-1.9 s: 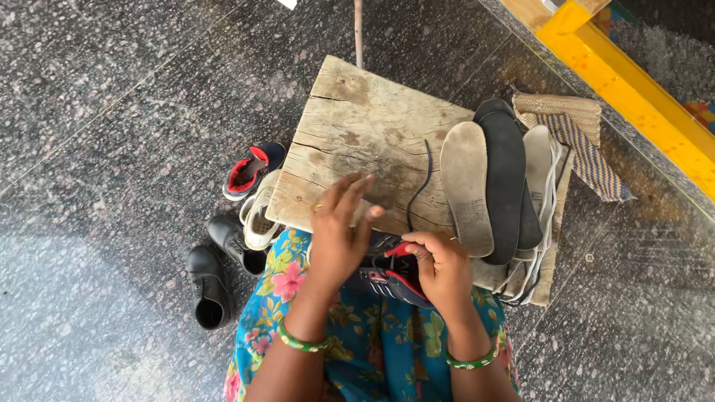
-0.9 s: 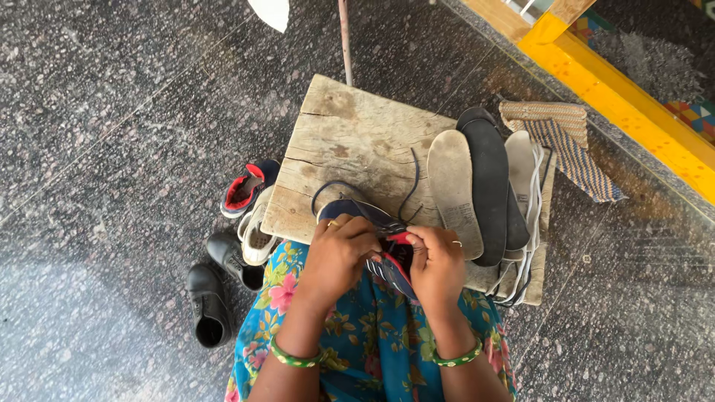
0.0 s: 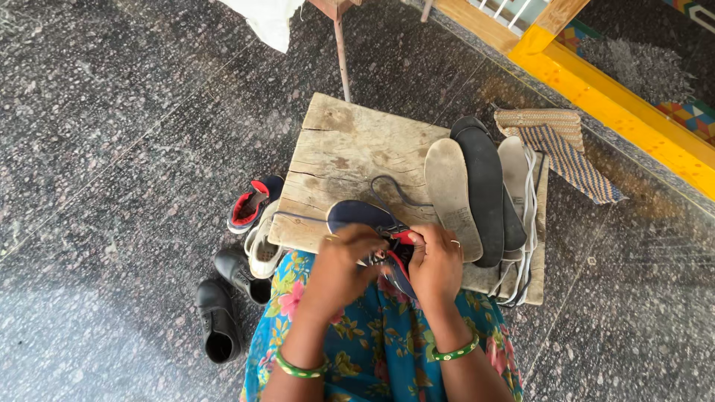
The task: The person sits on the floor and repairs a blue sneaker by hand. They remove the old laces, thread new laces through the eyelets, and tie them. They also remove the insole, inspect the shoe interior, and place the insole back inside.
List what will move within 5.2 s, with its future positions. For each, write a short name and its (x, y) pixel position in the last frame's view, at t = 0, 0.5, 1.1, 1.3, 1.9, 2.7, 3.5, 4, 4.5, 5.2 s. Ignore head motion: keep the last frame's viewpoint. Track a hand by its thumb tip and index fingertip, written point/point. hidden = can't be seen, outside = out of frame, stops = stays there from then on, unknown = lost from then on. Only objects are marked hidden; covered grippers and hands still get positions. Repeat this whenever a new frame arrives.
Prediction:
navy shoelace: (378, 223) (341, 237) (340, 233) (338, 236) (321, 237) (325, 245) stops
left hand: (386, 269)/(383, 244) (340, 249)/(348, 249) (382, 268)/(380, 254) (387, 264)/(382, 257) (330, 253)/(330, 253) (389, 252)/(391, 244) (390, 250)/(391, 240) (401, 255)/(389, 248) (393, 259)/(388, 257) (389, 256)/(391, 252)
right hand: (415, 234)/(415, 230) (418, 246)/(411, 235) (417, 243)/(414, 233) (419, 244)/(413, 235) (412, 246)/(408, 235) (409, 251)/(401, 228) (402, 251)/(395, 230) (404, 248)/(396, 226) (406, 245)/(400, 232) (399, 252)/(396, 232)

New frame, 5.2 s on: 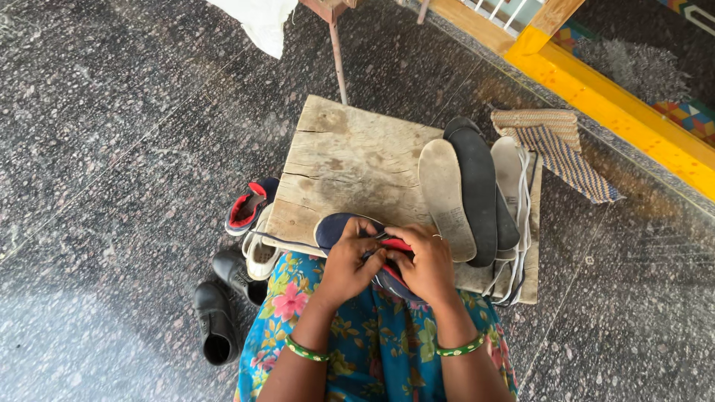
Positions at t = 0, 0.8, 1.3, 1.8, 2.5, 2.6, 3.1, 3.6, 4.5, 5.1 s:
navy sneaker with red lining: (378, 252) (378, 255) (376, 249) (378, 257) (386, 233) (383, 233) (387, 230) (386, 230) (383, 231) (399, 238)
navy shoelace: (313, 248) (311, 250) (313, 245) (341, 252) (360, 263) (360, 261) (353, 259) (361, 260) (355, 271) (480, 269)
left hand: (382, 257)/(384, 252) (382, 261)/(381, 257) (390, 280)/(386, 276) (375, 250)/(370, 244) (378, 259)/(377, 255) (377, 258)/(374, 253) (352, 257)/(340, 267) (377, 251)/(367, 257) (338, 252)/(352, 271) (279, 239)/(296, 247)
right hand: (392, 252)/(389, 232) (390, 250)/(392, 230) (393, 222)/(395, 228) (394, 232)/(399, 233) (398, 248)/(410, 236) (377, 268)/(394, 244) (380, 255)/(387, 243) (389, 246)/(388, 244) (376, 284)/(388, 247) (589, 315)/(577, 300)

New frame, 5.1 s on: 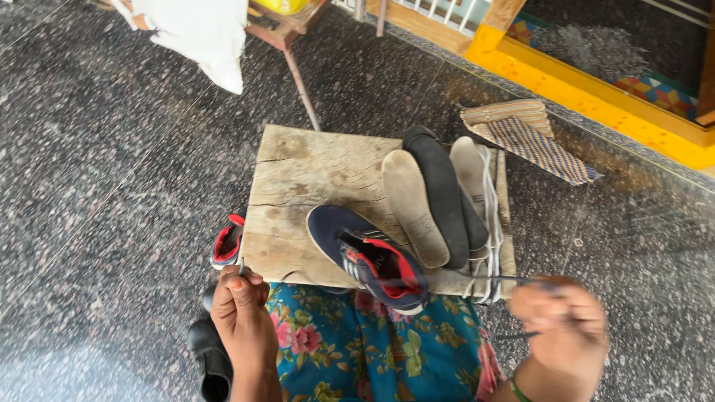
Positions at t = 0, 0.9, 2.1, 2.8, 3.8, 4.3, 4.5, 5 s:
navy sneaker with red lining: (366, 257) (366, 257) (357, 255) (356, 245) (362, 266) (307, 258) (337, 269) (338, 268)
navy shoelace: (447, 279) (487, 280) (498, 233) stops
left hand: (241, 279)/(261, 284) (407, 156)/(387, 143) (321, 262)/(324, 253) (315, 256)/(327, 239) (369, 309)/(318, 246) (281, 279)/(301, 260) (311, 280)/(332, 267) (306, 280)/(328, 264)
right hand: (556, 313)/(543, 299) (482, 301)/(480, 297) (390, 272)/(390, 265) (368, 284)/(362, 266) (410, 249)/(398, 239) (403, 254)/(407, 243) (388, 280)/(404, 263) (372, 306)/(373, 288)

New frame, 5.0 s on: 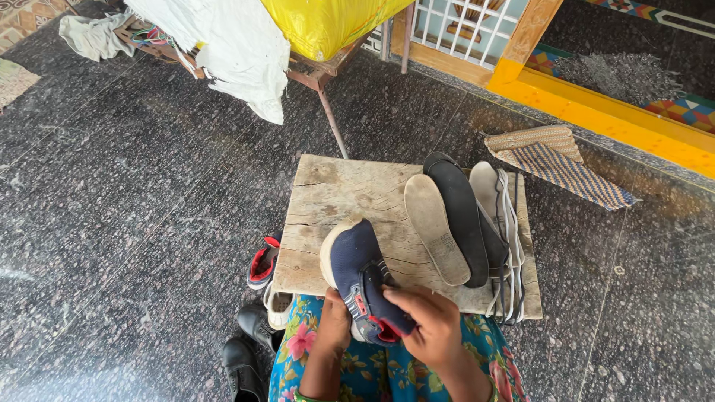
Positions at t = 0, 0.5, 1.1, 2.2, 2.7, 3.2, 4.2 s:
navy sneaker with red lining: (362, 281) (353, 275) (353, 278) (389, 290) (351, 271) (356, 271) (378, 288)
left hand: (333, 294)/(353, 280) (320, 287)/(363, 277) (319, 291)/(355, 280) (353, 297)/(378, 283) (318, 272)/(357, 258) (332, 267)/(369, 259) (358, 280)/(378, 281)
right hand: (392, 312)/(393, 294) (380, 328)/(367, 293) (393, 327)/(375, 293) (393, 323)/(399, 278) (424, 294)/(426, 273) (400, 313)/(393, 303) (400, 314)/(388, 296)

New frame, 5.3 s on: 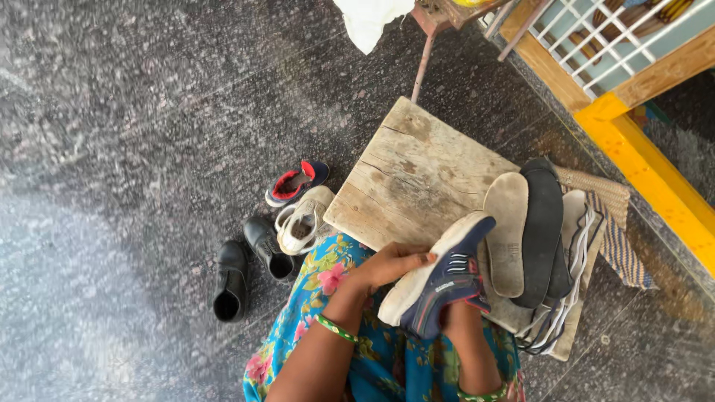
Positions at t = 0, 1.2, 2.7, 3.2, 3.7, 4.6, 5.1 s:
navy sneaker with red lining: (440, 275) (416, 256) (417, 254) (428, 256) (427, 261) (439, 254) (425, 235)
left hand: (429, 254)/(434, 255) (404, 237)/(412, 249) (402, 234)/(412, 247) (413, 242)/(425, 247) (419, 249)/(428, 251) (437, 255)/(434, 219) (409, 234)/(407, 213)
right hand: (428, 293)/(447, 263) (419, 281)/(417, 257) (422, 282)/(422, 257) (429, 275)/(424, 258) (437, 281)/(427, 261) (449, 293)/(441, 277) (457, 290)/(465, 298)

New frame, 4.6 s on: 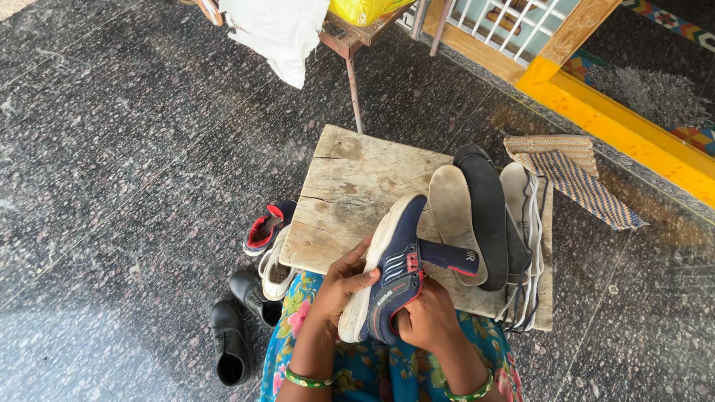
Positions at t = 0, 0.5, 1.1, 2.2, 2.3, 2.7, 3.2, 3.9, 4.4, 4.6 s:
navy sneaker with red lining: (387, 270) (371, 255) (312, 247) (367, 179) (381, 169) (378, 170) (370, 186) (364, 183) (299, 196) (296, 193)
black textured insole: hidden (397, 300) (402, 247) (421, 225) (416, 226) (417, 222) stops
left hand: (380, 274)/(376, 237) (353, 259)/(351, 239) (292, 258)/(310, 236) (371, 237)/(347, 186) (376, 226)/(366, 170) (373, 222)/(368, 176) (371, 233)/(359, 188) (362, 234)/(346, 202) (291, 236)/(298, 211) (284, 237)/(291, 207)
right hand: (406, 306)/(394, 292) (405, 302)/(414, 307) (406, 295)/(404, 279) (425, 258)/(431, 242) (419, 260)/(426, 244) (419, 257)/(427, 243) (416, 257)/(422, 250) stops

